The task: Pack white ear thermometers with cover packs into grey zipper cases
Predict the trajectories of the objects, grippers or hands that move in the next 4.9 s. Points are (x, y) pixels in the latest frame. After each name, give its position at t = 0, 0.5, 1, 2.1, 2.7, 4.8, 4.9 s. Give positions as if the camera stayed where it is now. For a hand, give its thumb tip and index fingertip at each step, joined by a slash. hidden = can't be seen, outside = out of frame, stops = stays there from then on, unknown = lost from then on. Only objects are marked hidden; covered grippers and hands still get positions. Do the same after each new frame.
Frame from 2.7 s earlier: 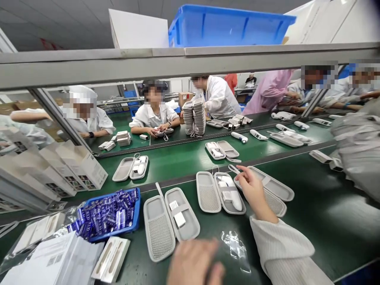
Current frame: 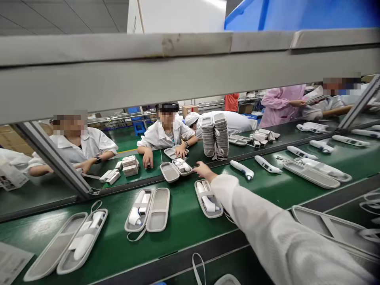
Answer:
grey zipper case: (224, 280) (224, 280) hidden outside outside (163, 216) (164, 221)
grey zipper case: (332, 236) (332, 236) (332, 236) (332, 236) (332, 236) (284, 271) (255, 258)
white ear thermometer: (242, 169) (235, 172) outside outside outside (170, 220) (170, 225)
right hand: (194, 165)/(196, 165) (234, 174)/(238, 176) (299, 283)/(296, 271) outside outside outside outside

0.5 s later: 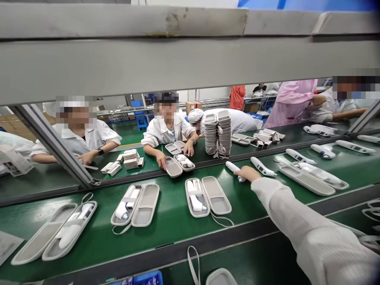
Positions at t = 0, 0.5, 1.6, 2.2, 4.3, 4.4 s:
grey zipper case: (218, 278) hidden outside outside (161, 208) (161, 213)
grey zipper case: (336, 248) (336, 248) (336, 248) (336, 248) (277, 269) (249, 254)
white ear thermometer: (235, 170) outside outside outside (168, 213) (168, 218)
right hand: (234, 173)/(238, 174) (292, 282)/(290, 271) outside outside outside outside

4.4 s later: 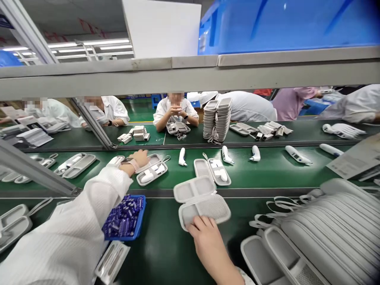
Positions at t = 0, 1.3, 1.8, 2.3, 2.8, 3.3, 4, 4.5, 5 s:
grey zipper case: (151, 169) (88, 181) (88, 181) (88, 181) (88, 181) (88, 181) (88, 181) (88, 181) hidden
grey zipper case: (202, 203) (182, 254) (182, 254) (182, 254) (182, 254) (181, 254) outside stops
white ear thermometer: (154, 172) (90, 186) (90, 186) (90, 186) (90, 186) (90, 186) (90, 186) (90, 186) hidden
white ear thermometer: (182, 157) (162, 157) (184, 237) (208, 244) outside (223, 229) (186, 242) (187, 246) (180, 239)
small white probe cover pack: (117, 264) (128, 255) (161, 265) (162, 281) outside (208, 246) (172, 257) (174, 262) (171, 270)
left hand: (152, 159)/(150, 155) (119, 260)/(122, 239) (157, 278)/(153, 244) outside/(155, 244) outside (196, 269)/(181, 234) (168, 278)/(167, 270) (175, 272)/(171, 241) outside/(166, 278)
right hand: (194, 230)/(186, 231) (159, 162)/(161, 160) (162, 246)/(171, 234) (193, 254)/(197, 237) outside (206, 242)/(210, 221) (171, 250)/(178, 234) (180, 240)/(180, 226) (169, 248)/(174, 222)

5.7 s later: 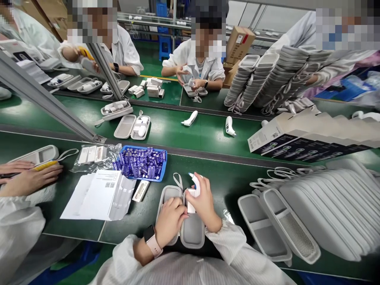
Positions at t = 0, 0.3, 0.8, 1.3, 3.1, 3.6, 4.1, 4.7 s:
grey zipper case: (181, 218) (180, 218) (179, 219) (178, 220) (154, 130) (130, 125) stops
grey zipper case: (277, 226) (277, 226) (277, 226) (277, 226) (277, 226) (272, 219) (259, 217) (202, 201)
white ear thermometer: (195, 187) (192, 194) (194, 222) (194, 224) (163, 129) (152, 127) (140, 124) (140, 124)
white ear thermometer: (230, 126) (230, 126) (230, 126) (230, 126) (230, 126) hidden hidden (151, 237)
small white probe cover pack: (191, 205) (187, 210) (185, 234) (184, 229) hidden hidden (133, 125) (133, 125)
left hand: (187, 213)/(186, 214) (184, 210)/(187, 214) (183, 216)/(188, 218) (184, 218)/(190, 220) (170, 135)/(173, 123) unknown
right hand: (189, 189)/(194, 173) (187, 196)/(191, 181) (195, 213)/(192, 200) (195, 208)/(190, 202) (245, 217)/(234, 203) (279, 227)/(280, 216) (275, 252)/(255, 234) (190, 225)/(185, 216)

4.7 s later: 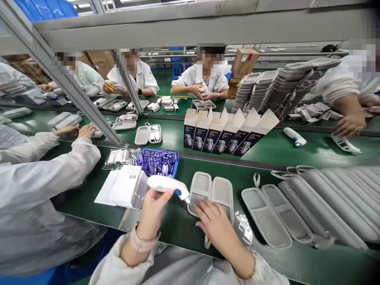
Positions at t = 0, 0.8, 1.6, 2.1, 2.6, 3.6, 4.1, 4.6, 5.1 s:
grey zipper case: (212, 199) (208, 196) (208, 196) (208, 196) (211, 211) (196, 210) stops
white ear thermometer: (169, 187) (237, 194) (238, 205) (243, 194) (287, 213) (219, 196) (212, 200) (212, 209) (208, 211)
small white probe cover pack: (156, 186) (157, 185) (220, 212) (230, 199) (267, 207) (209, 203) (205, 206) (203, 208) (202, 204)
left hand: (171, 188)/(168, 181) (156, 192)/(155, 181) (217, 221)/(219, 210) (220, 206)/(213, 192) (207, 204)/(212, 208) (202, 210)/(204, 213) (204, 213)/(205, 215) (202, 218)/(204, 219) (201, 214)/(203, 219)
right hand: (200, 220)/(195, 210) (246, 193)/(237, 185) (230, 203)/(227, 193) (230, 195)/(235, 189) (270, 204)/(274, 196) (211, 199)/(214, 189) (219, 198)/(213, 191) (215, 209)/(213, 194) (205, 200)/(201, 190)

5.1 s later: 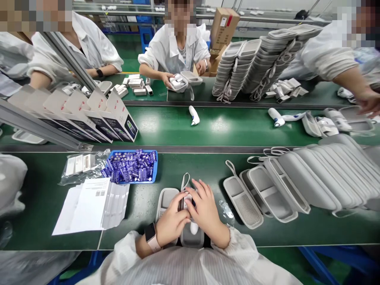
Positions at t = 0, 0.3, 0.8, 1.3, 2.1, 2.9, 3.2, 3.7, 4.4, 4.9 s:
grey zipper case: (180, 219) (180, 219) (179, 216) (187, 221) (141, 150) stops
white ear thermometer: (194, 217) (193, 215) (193, 219) (205, 228) (151, 156) stops
white ear thermometer: (194, 116) (194, 116) (194, 116) (194, 116) hidden (221, 177) stops
small white probe cover pack: (187, 203) (186, 200) (185, 216) (198, 228) (145, 155) stops
white probe cover box: hidden hidden hidden hidden outside outside outside hidden (192, 254) (193, 250)
left hand: (186, 216)/(189, 220) (183, 213)/(186, 217) (184, 216)/(186, 209) (164, 207)/(166, 200) unknown
right hand: (190, 200)/(185, 190) (186, 199)/(183, 196) (195, 208)/(188, 194) (210, 198)/(200, 195) (225, 163)/(221, 151) unknown

